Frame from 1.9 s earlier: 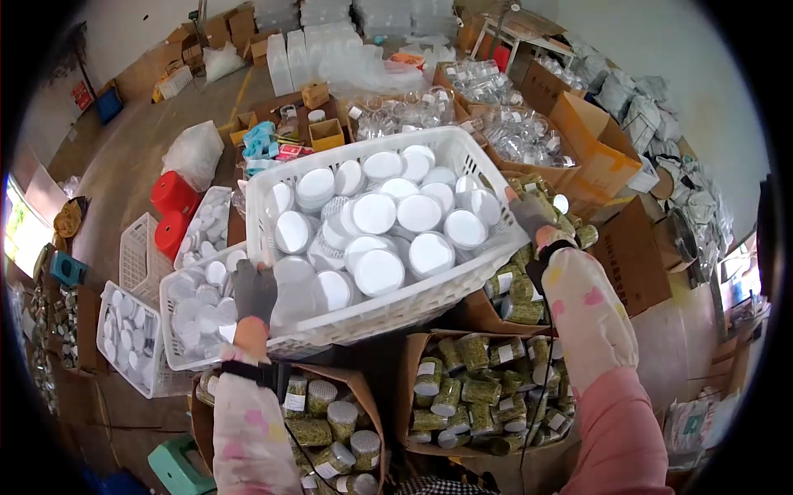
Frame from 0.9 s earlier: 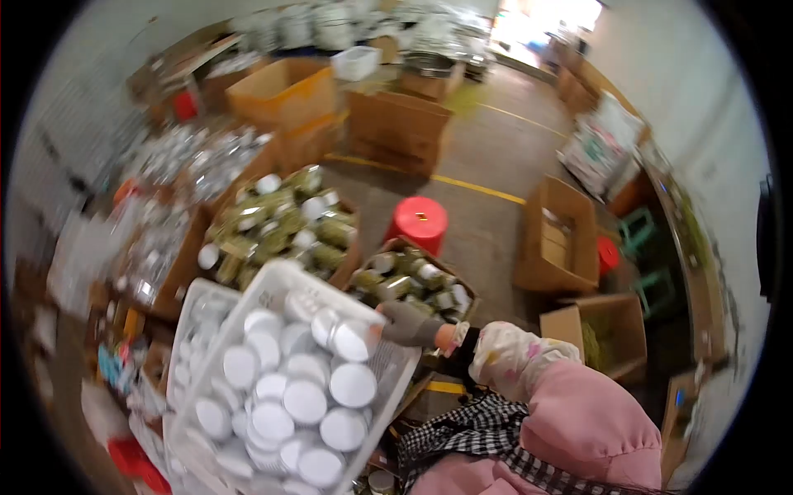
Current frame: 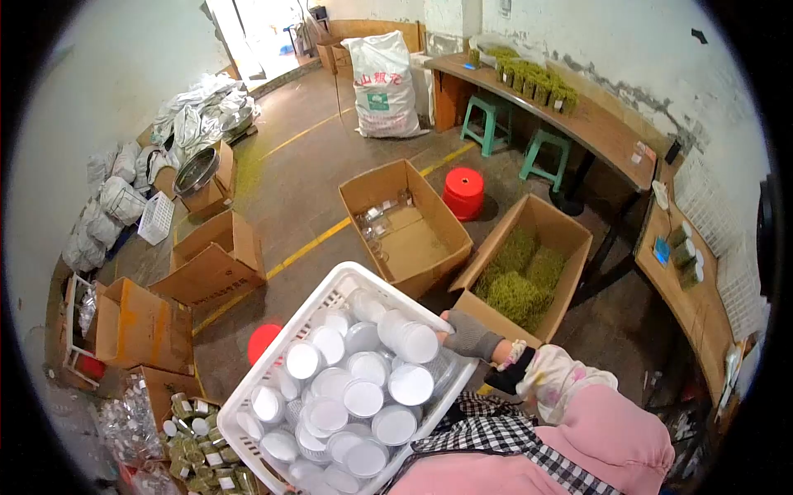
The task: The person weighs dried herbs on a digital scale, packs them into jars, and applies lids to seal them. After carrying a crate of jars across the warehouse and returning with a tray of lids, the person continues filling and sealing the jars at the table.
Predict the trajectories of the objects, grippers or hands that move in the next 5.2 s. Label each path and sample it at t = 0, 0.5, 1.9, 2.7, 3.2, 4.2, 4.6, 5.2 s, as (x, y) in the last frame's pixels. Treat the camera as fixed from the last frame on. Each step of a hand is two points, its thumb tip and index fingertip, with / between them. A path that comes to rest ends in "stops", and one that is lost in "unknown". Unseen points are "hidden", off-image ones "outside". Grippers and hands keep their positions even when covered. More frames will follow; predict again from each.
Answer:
white plastic crate of lids: (347, 390) (332, 310) (259, 139) (313, 85) (384, 64) (432, 16) (433, 23) (431, 29)
left hand: (277, 458)/(276, 452) (252, 381)/(252, 379) unknown
right hand: (437, 333)/(441, 324) (423, 265)/(429, 261) (302, 119)/(307, 120) (336, 88)/(341, 89) (388, 70)/(397, 70) (450, 7)/(455, 7) (449, 17)/(452, 17) (445, 29)/(448, 29)

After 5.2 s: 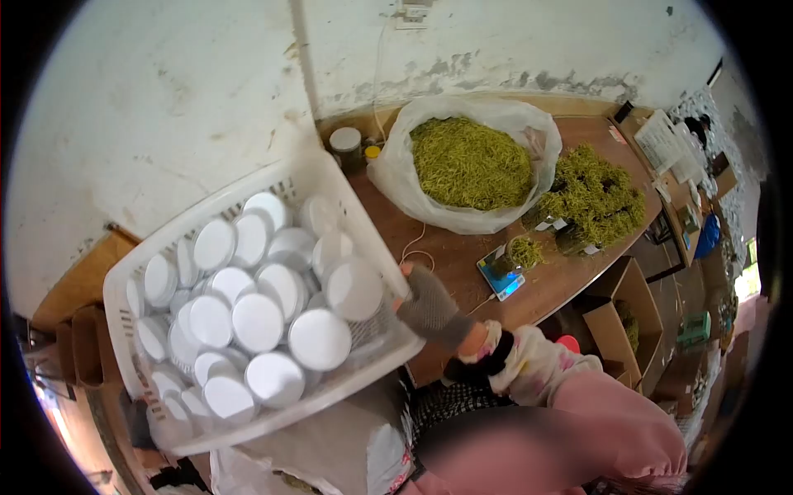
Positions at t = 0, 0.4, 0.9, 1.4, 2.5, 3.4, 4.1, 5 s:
white plastic crate of lids: (254, 307) (255, 306) (273, 303) (285, 295) stops
left hand: (138, 397)/(135, 385) (143, 368)/(140, 357) (171, 353)/(161, 348) (219, 312)/(183, 285) (539, 265)/(506, 237) (542, 271)/(500, 240) (516, 296)/(484, 279) (528, 253)/(521, 240)
right hand: (393, 298)/(391, 275) (360, 308)/(364, 286) (366, 314)/(373, 294) (542, 255)/(538, 254) (537, 244)/(536, 237) (555, 178)/(550, 168) (550, 292)/(539, 287) (532, 252)/(530, 246)

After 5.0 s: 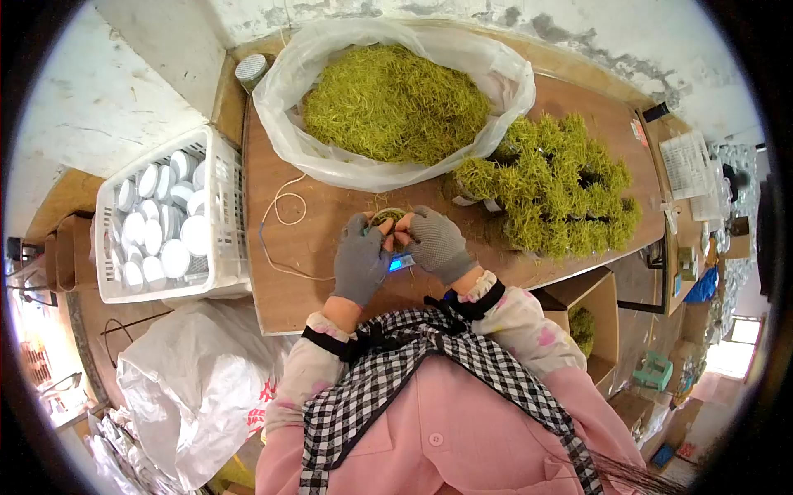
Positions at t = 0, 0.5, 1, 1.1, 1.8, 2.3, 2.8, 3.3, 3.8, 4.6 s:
clear jar of dried herbs: (389, 228) (390, 232) (390, 232) (390, 232) (390, 232) (383, 237) (376, 241) (354, 248) (361, 252) (371, 239)
round jar lid with printed liner: hidden hidden hidden hidden (137, 261) (386, 279) (378, 233) (386, 232) (393, 225) (415, 219)
left hand: (390, 235)/(385, 214) (196, 237)/(178, 228) (175, 251)/(164, 249) (147, 244)/(135, 251) (134, 256)/(135, 267) (368, 255)/(364, 260) (385, 260)/(359, 225) (318, 231)/(332, 218) (312, 236)/(327, 225) (328, 216)/(336, 205)
right hand: (397, 235)/(400, 225) (431, 217)/(425, 196) (487, 242)/(483, 213) (493, 245)/(490, 219) (414, 258)/(421, 247) (373, 294)/(358, 227) (365, 260)/(369, 199) (362, 249)/(368, 193) (384, 232)/(378, 198) (408, 217)/(394, 187)

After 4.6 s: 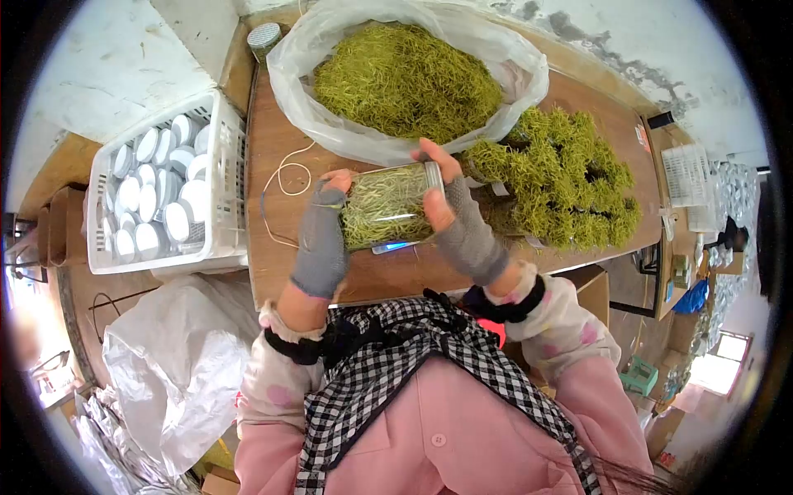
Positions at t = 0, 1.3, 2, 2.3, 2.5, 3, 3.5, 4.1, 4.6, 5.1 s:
clear jar of dried herbs: (389, 205) (302, 256) (332, 228) (333, 224) (370, 227) (388, 210) stops
round jar lid with printed liner: (434, 189) (319, 229) (352, 204) (354, 198) (401, 212) (402, 209) stops
left hand: (349, 175)/(355, 167) (260, 252)/(290, 240) (308, 220)/(312, 209) (328, 234)/(311, 208) (322, 205)/(359, 200) (281, 239)/(293, 232) (266, 259)/(272, 249) (269, 241)/(279, 235) (313, 238)/(297, 214) (413, 226)/(413, 178)
right hand: (436, 179)/(420, 151) (424, 229)/(427, 221) (446, 210)/(447, 193) (424, 228)/(434, 193) (384, 251)/(390, 167) (387, 227)/(392, 173) (439, 243)/(451, 227) (441, 277)/(451, 272) (441, 274)/(452, 270) (470, 309)/(473, 308)

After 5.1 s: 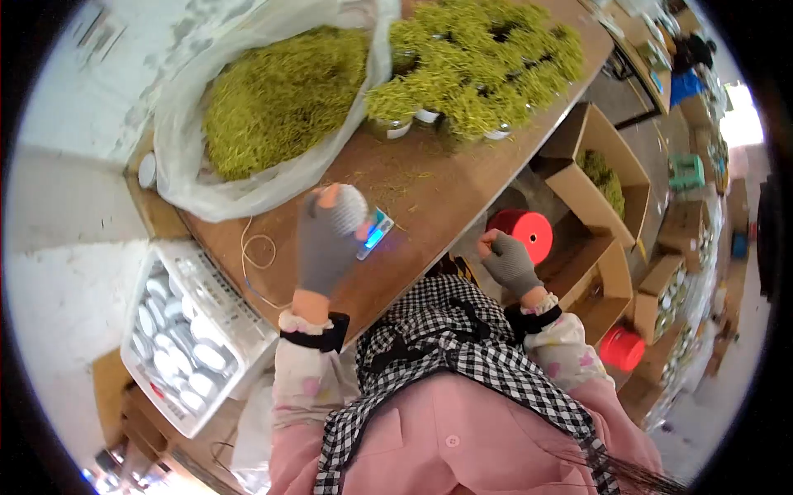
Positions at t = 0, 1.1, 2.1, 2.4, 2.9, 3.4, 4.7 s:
clear jar of dried herbs: (347, 214) (539, 270) (556, 426) (574, 430) (570, 411) outside hidden
round jar lid with printed liner: (346, 208) (558, 258) (567, 426) (566, 424) (564, 420) outside hidden
left hand: (365, 221)/(331, 182) (576, 251)/(569, 258) (586, 439)/(567, 444) (599, 449)/(590, 449) (582, 433)/(577, 414) outside (555, 404)/(552, 395)
right hand: (480, 244)/(483, 240) (596, 304)/(591, 289) (575, 451)/(574, 439) (584, 453)/(582, 441) (558, 438)/(556, 436) (548, 427)/(549, 421) (580, 444)/(578, 441)

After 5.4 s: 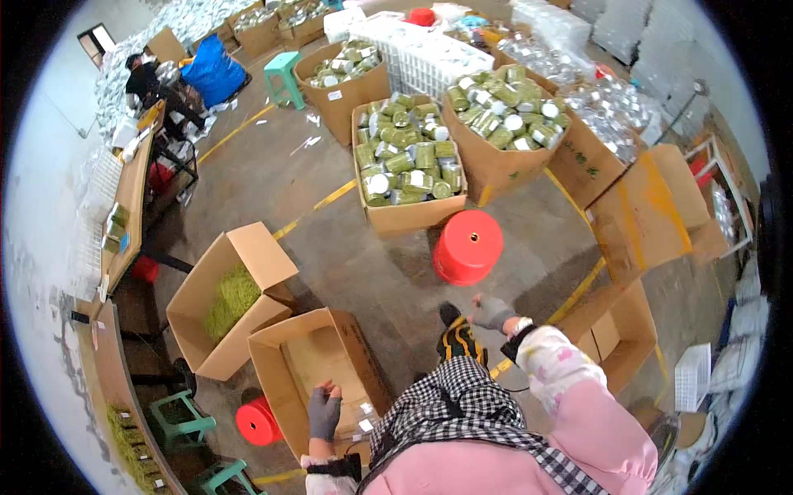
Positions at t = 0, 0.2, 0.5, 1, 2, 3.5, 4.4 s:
sealed clear jar of dried herbs: (416, 182) (416, 182) (416, 182) (387, 184) outside hidden hidden
left hand: (337, 385)/(332, 380) (351, 402)/(343, 402) (369, 404)/(366, 412) (389, 396)/(384, 403) outside unknown
right hand: (469, 315)/(475, 299) (444, 236)/(450, 224) (424, 183)/(423, 167) (385, 175)/(382, 180) outside outside outside

